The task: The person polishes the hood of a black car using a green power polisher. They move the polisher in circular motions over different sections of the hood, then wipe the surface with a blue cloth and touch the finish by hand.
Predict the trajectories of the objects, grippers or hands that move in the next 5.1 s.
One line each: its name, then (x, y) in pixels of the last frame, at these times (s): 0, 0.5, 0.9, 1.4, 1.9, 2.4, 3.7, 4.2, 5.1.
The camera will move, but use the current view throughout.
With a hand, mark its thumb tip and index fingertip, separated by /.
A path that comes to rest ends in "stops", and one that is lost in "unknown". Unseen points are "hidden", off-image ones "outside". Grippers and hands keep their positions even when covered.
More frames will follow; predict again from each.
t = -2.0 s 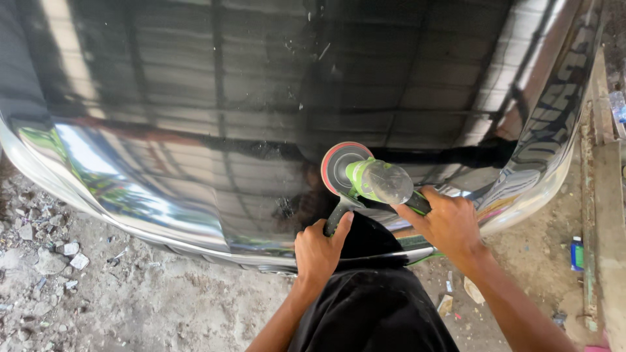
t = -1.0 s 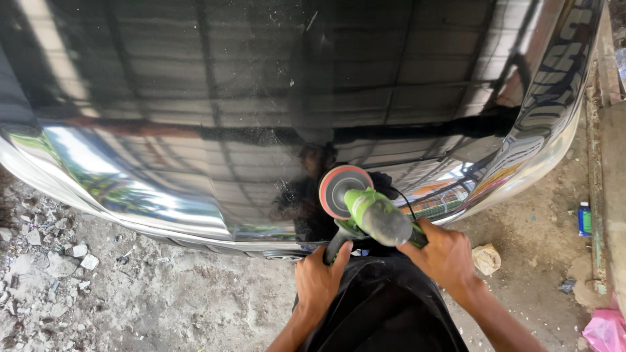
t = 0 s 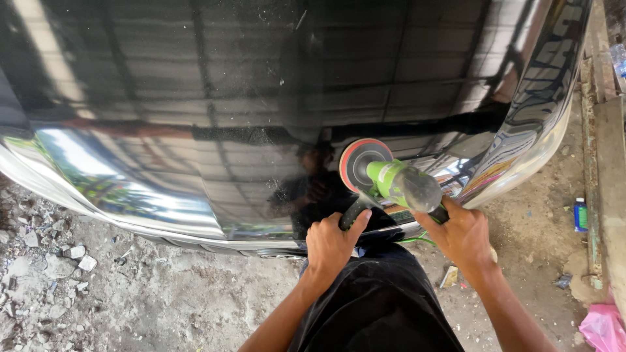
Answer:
green power polisher: (393, 182) (419, 210) (363, 230) (360, 237) (338, 247) (416, 233) (357, 265) (404, 251) (351, 253)
left hand: (366, 214)/(345, 232) (388, 237)/(358, 243) (335, 256)/(316, 259) (332, 266)/(311, 273) (316, 277)/(295, 291) (398, 264)/(371, 264) (335, 290)/(310, 292) (381, 277)/(356, 270) (324, 280)/(305, 288)
right hand: (418, 212)/(435, 210) (433, 249)/(448, 243) (383, 264)/(396, 250) (381, 270)/(393, 259) (366, 282)/(375, 260) (437, 268)/(442, 262) (374, 292)/(378, 281) (409, 282)/(413, 284) (373, 289)/(382, 266)

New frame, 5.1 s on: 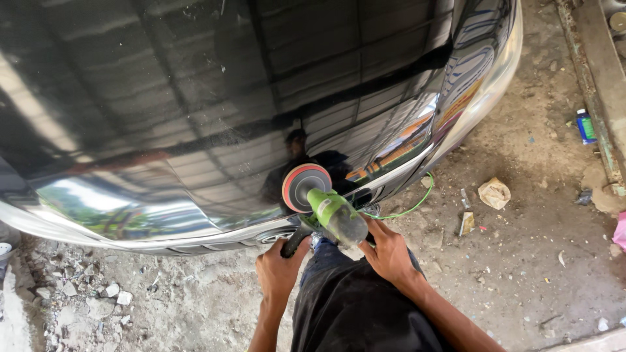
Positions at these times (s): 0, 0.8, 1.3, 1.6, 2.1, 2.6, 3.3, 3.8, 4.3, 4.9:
green power polisher: (329, 208) (390, 192) (360, 212) (412, 189) (419, 148) (365, 56) outside outside outside outside
left hand: (308, 239)/(295, 251) (368, 218)/(346, 224) (342, 241)/(324, 248) (395, 214)/(370, 219) (406, 181)/(387, 193) (351, 101)/(339, 132) outside outside outside outside
right hand: (357, 236)/(361, 213) (410, 227)/(413, 227) (385, 240)/(387, 223) (429, 224)/(434, 222) (451, 176)/(460, 154) (399, 73)/(416, 56) outside outside outside outside

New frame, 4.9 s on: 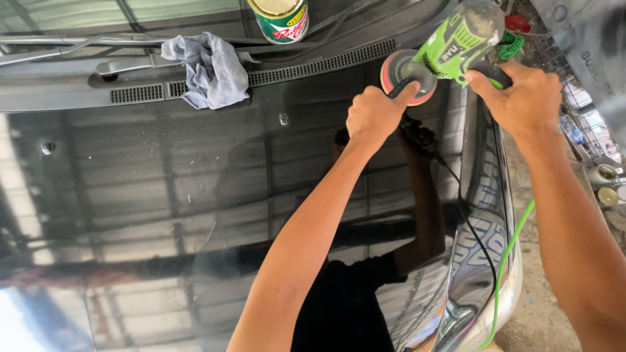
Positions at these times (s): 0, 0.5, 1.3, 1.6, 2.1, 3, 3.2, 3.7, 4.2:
green power polisher: (450, 51) (389, 65) (378, 274) outside (305, 259) outside outside (254, 305) outside
left hand: (419, 87)/(382, 108) (365, 105)/(336, 131) (361, 323)/(341, 334) outside (292, 307)/(284, 328) outside outside outside outside
right hand: (473, 81)/(491, 79) (416, 91)/(437, 84) (414, 308)/(441, 281) outside (339, 287)/(367, 268) outside outside (288, 334)/(312, 312) outside

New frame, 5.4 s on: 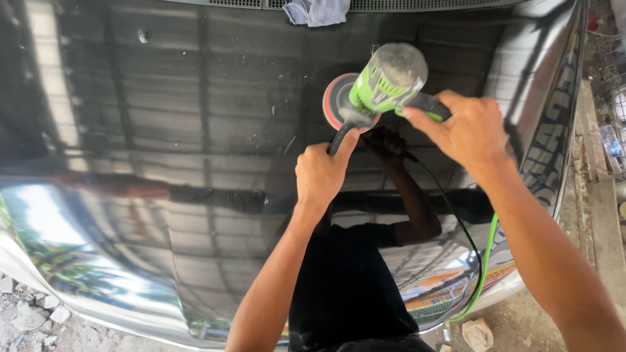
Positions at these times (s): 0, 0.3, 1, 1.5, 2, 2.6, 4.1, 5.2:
green power polisher: (378, 88) (353, 169) (344, 121) (358, 74) (343, 198) (338, 344) outside outside
left hand: (356, 134)/(338, 169) (339, 214)/(327, 238) (328, 167)/(319, 202) (340, 121)/(326, 162) (330, 244)/(319, 271) outside outside outside
right hand: (406, 115)/(436, 111) (388, 193)/(416, 181) (377, 144)/(407, 135) (389, 100)/(417, 93) (376, 223)/(403, 208) outside outside outside

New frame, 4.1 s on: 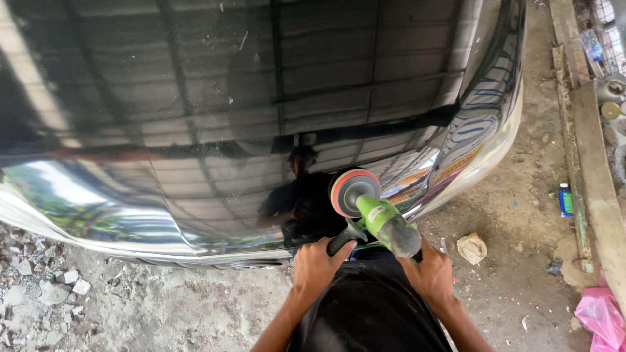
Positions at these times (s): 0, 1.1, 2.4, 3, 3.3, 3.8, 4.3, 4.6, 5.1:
green power polisher: (378, 215) (372, 233) (389, 250) (329, 272) (332, 274) (379, 258) (353, 266) (392, 253) (411, 250)
left hand: (353, 244)/(330, 252) (347, 260)/(326, 266) (363, 278)/(341, 271) (308, 300)/(286, 308) (309, 302)/(288, 310) (354, 287)/(329, 284) (329, 294)/(305, 297) (368, 280)/(342, 278) (394, 277)/(366, 279)
right hand: (398, 250)/(413, 232) (400, 267)/(406, 245) (408, 284)/(410, 282) (352, 301)/(355, 276) (356, 305)/(357, 280) (392, 290)/(393, 302) (369, 297)/(372, 290) (399, 284)/(408, 297) (419, 281)/(422, 294)

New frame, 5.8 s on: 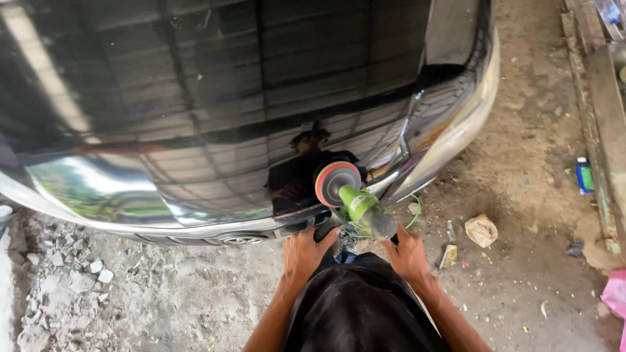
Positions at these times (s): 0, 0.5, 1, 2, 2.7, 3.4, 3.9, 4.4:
green power polisher: (359, 203) (312, 140) (266, 39) outside outside outside (238, 51) (261, 114)
left hand: (338, 231)/(320, 234) (291, 171)/(284, 192) (248, 76)/(249, 109) outside/(237, 20) (210, 17)/(224, 62) outside/(212, 30) (229, 90)/(237, 123) (250, 149)/(253, 174)
right hand: (382, 237)/(386, 222) (341, 159)/(355, 153) (294, 57)/(320, 48) outside outside outside (264, 60)/(288, 48) (289, 127)/(308, 115)

